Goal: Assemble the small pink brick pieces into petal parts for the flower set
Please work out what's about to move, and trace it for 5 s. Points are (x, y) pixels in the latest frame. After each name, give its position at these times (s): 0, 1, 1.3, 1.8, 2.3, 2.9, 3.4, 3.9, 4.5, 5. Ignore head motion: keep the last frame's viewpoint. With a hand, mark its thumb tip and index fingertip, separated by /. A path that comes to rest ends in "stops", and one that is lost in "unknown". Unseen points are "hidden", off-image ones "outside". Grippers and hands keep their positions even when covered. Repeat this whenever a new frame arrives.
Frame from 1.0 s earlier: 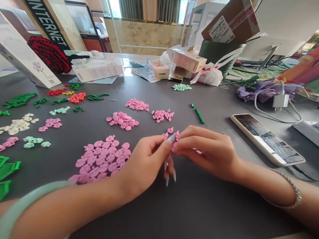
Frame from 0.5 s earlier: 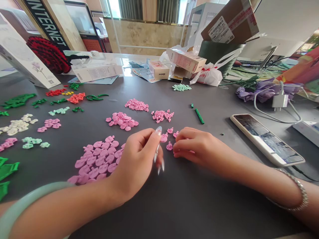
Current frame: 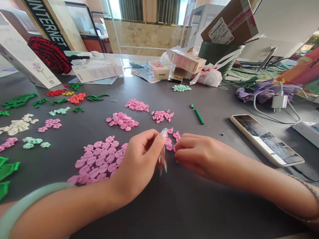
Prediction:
small pink brick piece: hidden (171, 138) (175, 139) (175, 139) (175, 141) (175, 140) (174, 140) (175, 140) (174, 144) (175, 139)
round pink petal piece: hidden (177, 142) (177, 146) (176, 147) (175, 149) (177, 155) (174, 148) (175, 148) (174, 151) (174, 147)
left hand: (164, 135)/(159, 157) (172, 138)/(168, 157) (174, 141)/(170, 160) (173, 142)/(171, 160) (172, 142)/(169, 160) (174, 147)/(170, 165) (172, 140)/(169, 158) (172, 141)/(169, 159) stops
right hand: (181, 159)/(184, 168) (180, 147)/(183, 148) (177, 154)/(181, 148) (177, 146)/(177, 142) (175, 151)/(177, 151) (175, 156)/(179, 161) (175, 150)/(174, 153) (177, 150)/(176, 153) (173, 151)/(175, 153) (175, 148)/(176, 149)

